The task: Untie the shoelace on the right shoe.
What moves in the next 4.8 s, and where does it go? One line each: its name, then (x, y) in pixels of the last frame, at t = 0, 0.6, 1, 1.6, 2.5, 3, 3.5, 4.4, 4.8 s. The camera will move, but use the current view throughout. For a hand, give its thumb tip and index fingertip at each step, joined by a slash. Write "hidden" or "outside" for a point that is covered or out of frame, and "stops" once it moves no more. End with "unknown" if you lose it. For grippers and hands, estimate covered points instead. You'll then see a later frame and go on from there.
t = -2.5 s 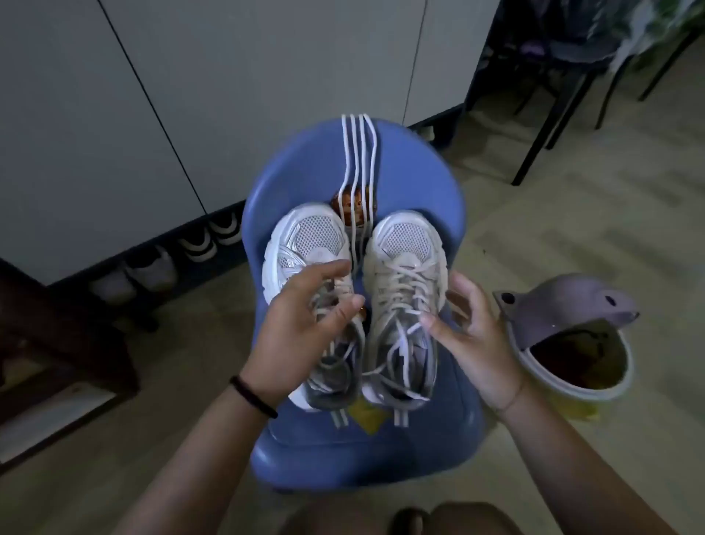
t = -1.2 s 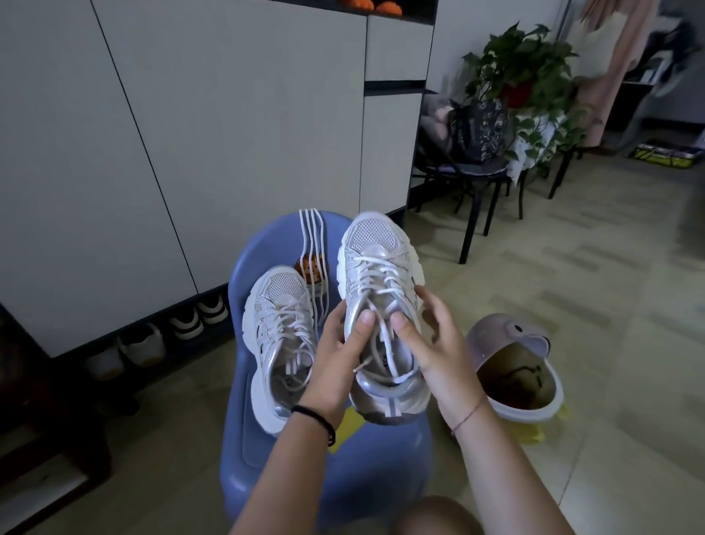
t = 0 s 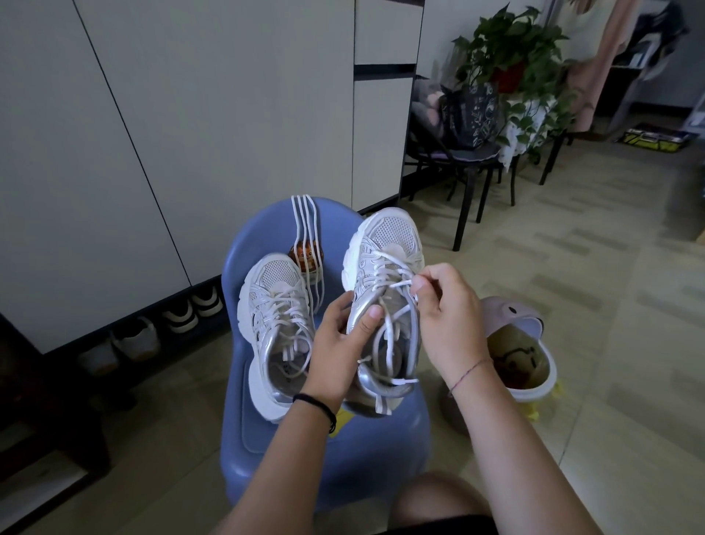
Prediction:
white and silver sneaker: (384, 309) (384, 312) (385, 312) (383, 311) (377, 308) (376, 308) (372, 308) (358, 301) (370, 303)
white shoelace: (397, 287) (398, 296) (404, 290) (400, 287) (404, 280) (412, 292) (430, 303) (440, 319) (378, 281)
left hand: (383, 306)/(362, 291) (377, 306)/(366, 296) (381, 308)/(364, 294) (377, 303)/(366, 295) (372, 298)/(365, 292) (372, 297)/(365, 291) (366, 299)/(362, 290) (353, 292)/(344, 283) (367, 302)/(348, 283)
right hand: (418, 274)/(416, 280) (407, 305)/(404, 294) (428, 288)/(424, 290) (416, 292)/(410, 289) (412, 287)/(406, 291) (414, 289)/(407, 284) (407, 297)/(401, 294) (466, 288)/(460, 279) (390, 281)/(378, 273)

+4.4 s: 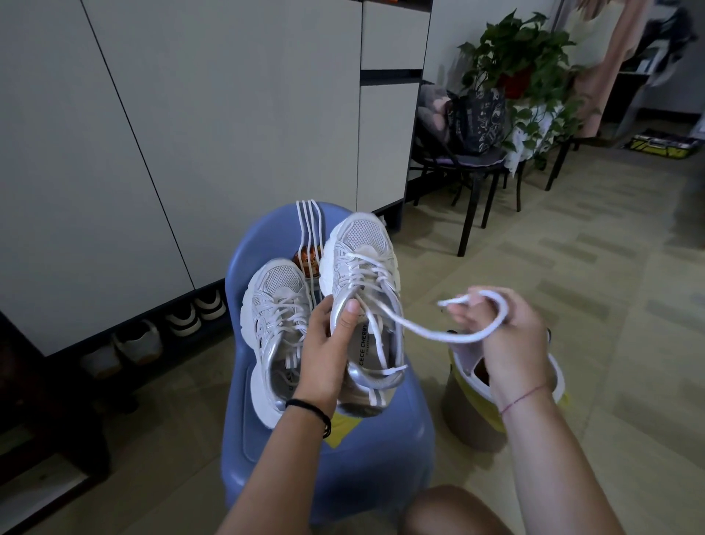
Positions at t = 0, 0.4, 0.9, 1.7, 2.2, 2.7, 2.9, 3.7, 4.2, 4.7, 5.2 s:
white and silver sneaker: (362, 309) (374, 311) (377, 313) (374, 312) (376, 315) (374, 312) (376, 315) (374, 314) (379, 311) (379, 314) (382, 317)
white shoelace: (446, 329) (383, 289) (379, 286) (398, 282) (381, 287) (396, 303) (381, 291) (391, 295) (407, 292) (404, 292) (391, 291)
left hand: (358, 301)/(349, 291) (373, 311)/(353, 290) (378, 313)/(356, 291) (372, 309)/(355, 291) (381, 314)/(356, 292) (376, 311)/(350, 289) (381, 315)/(351, 290) (376, 312)/(352, 289) (380, 313)/(361, 292) (381, 314)/(356, 291) (388, 318)/(367, 292)
right hand: (474, 297)/(468, 289) (396, 289)/(384, 281) (373, 285)/(379, 299) (424, 255)/(417, 287) (375, 277)/(400, 313) (417, 281)/(404, 285) (379, 270)/(395, 300) (396, 259)/(391, 292) (446, 257)/(439, 293) (415, 261)/(410, 281) (391, 271)/(401, 306)

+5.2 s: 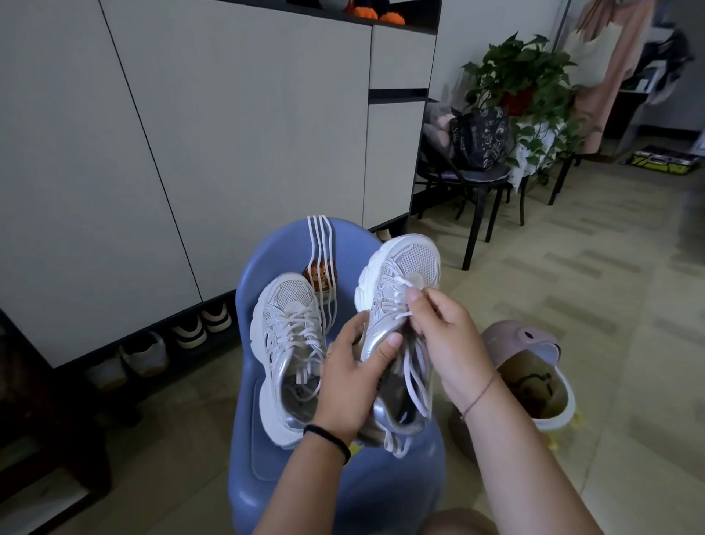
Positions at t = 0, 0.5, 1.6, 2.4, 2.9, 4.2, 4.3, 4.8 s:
white and silver sneaker: (397, 334) (382, 321) (394, 327) (392, 329) stops
white shoelace: (405, 308) (402, 304) (417, 301) (421, 299) (413, 290) (421, 300) (437, 302) (424, 305)
left hand: (404, 336)/(380, 308) (369, 312)/(363, 299) (383, 318)/(377, 305) (374, 314)/(377, 305) (372, 316)/(376, 301) (368, 312)/(372, 302) (362, 311)/(367, 301) (372, 317)/(370, 305)
right hand: (406, 288)/(415, 323) (412, 297)/(407, 299) (417, 302)/(416, 298) (445, 292)/(438, 298) (421, 300)/(416, 296) (434, 293)/(428, 303) (484, 287)/(477, 294) (438, 295)/(432, 314)

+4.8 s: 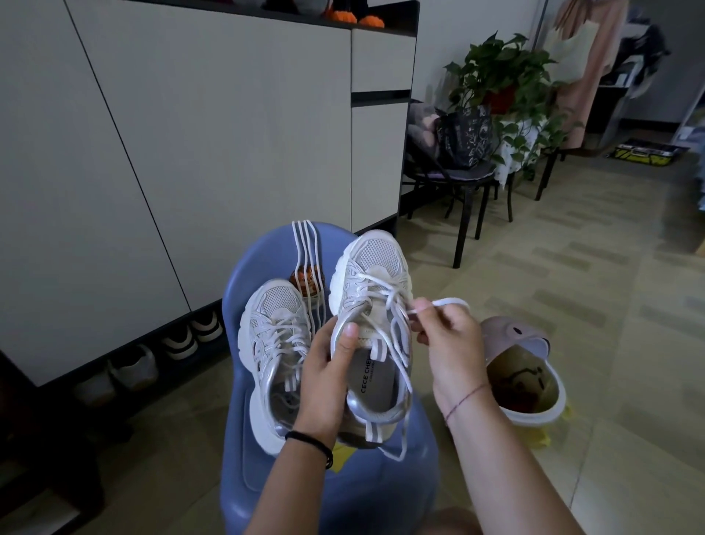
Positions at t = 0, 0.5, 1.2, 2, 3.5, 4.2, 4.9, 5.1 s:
white shoelace: (408, 307) (401, 309) (386, 306) (396, 308) (394, 316) (425, 298) (395, 300) (418, 301)
left hand: (354, 322)/(354, 308) (355, 322)/(346, 305) (372, 334)/(364, 308) (373, 339)/(365, 314) (365, 331)/(350, 308) (362, 330)/(355, 310) (361, 332)/(357, 310) (369, 331)/(363, 311)
right hand: (422, 296)/(416, 315) (407, 306)/(427, 348) (387, 307)/(379, 300) (397, 298)/(391, 311) (413, 294)/(416, 316) (483, 254)/(482, 289) (410, 267)/(395, 301) (460, 259)/(457, 297)

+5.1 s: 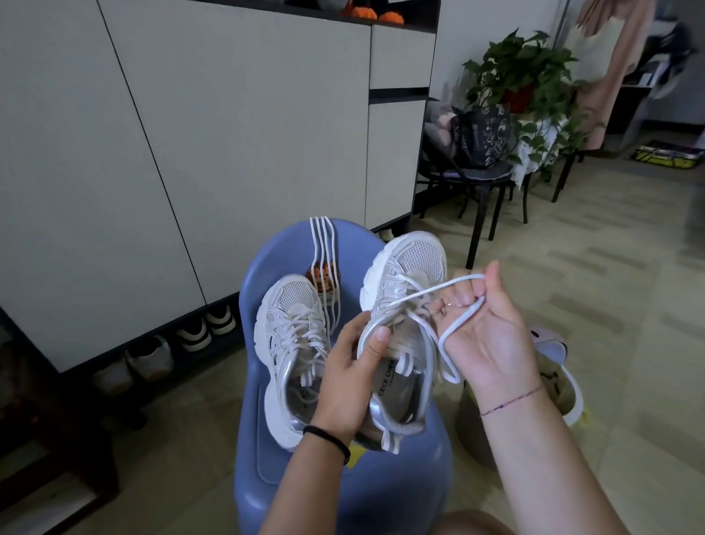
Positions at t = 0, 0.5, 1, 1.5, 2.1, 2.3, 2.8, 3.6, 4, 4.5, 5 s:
white and silver sneaker: (401, 333) (403, 335) (385, 320) (393, 321) (403, 339) (401, 335) (399, 332) stops
white shoelace: (441, 300) (403, 298) (427, 299) (405, 301) (418, 301) (423, 299) (413, 297) (417, 293) (435, 293) (423, 295) (436, 312)
left hand: (391, 329)/(382, 308) (398, 336)/(389, 310) (359, 311)/(365, 295) (396, 334)/(370, 295) (379, 319)/(387, 307) (375, 322)/(383, 303) (376, 321)/(380, 302) (372, 319)/(381, 302) (363, 315)/(372, 302) (370, 322)/(379, 304) (371, 320)/(378, 304)
right hand: (485, 258)/(482, 297) (395, 288)/(420, 318) (445, 279)/(448, 306) (404, 299)/(406, 301) (436, 288)/(429, 300) (442, 286)/(441, 292) (420, 302)/(415, 302) (420, 308)/(412, 300) (483, 284)/(478, 292) (417, 310)/(416, 306) (491, 287)/(486, 296)

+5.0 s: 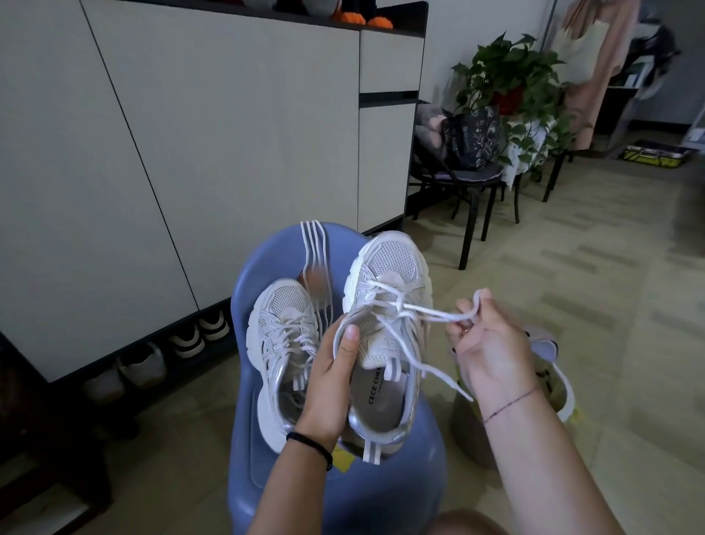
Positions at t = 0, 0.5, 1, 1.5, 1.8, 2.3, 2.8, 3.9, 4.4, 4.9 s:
white and silver sneaker: (384, 339) (382, 338) (388, 338) (378, 336) (380, 338) (381, 337) (364, 325) (358, 311) (365, 310) (369, 320)
white shoelace: (425, 313) (412, 301) (418, 304) (405, 307) (404, 308) (424, 308) (392, 305) (355, 288) (378, 282) (367, 296)
left hand: (360, 323)/(368, 307) (359, 320)/(366, 308) (364, 321)/(374, 307) (355, 323)/(354, 304) (359, 327)/(357, 305) (359, 322)/(362, 304) (346, 315)/(346, 297) (356, 316)/(336, 287) (365, 318)/(339, 288) (377, 326)/(350, 291)
right hand: (479, 288)/(473, 297) (416, 315)/(412, 308) (449, 289)/(439, 300) (420, 295)/(414, 321) (404, 308)/(409, 330) (471, 288)/(467, 298) (406, 319)/(404, 334) (352, 282)/(362, 290) (395, 261)/(372, 262) (361, 289)/(381, 305)

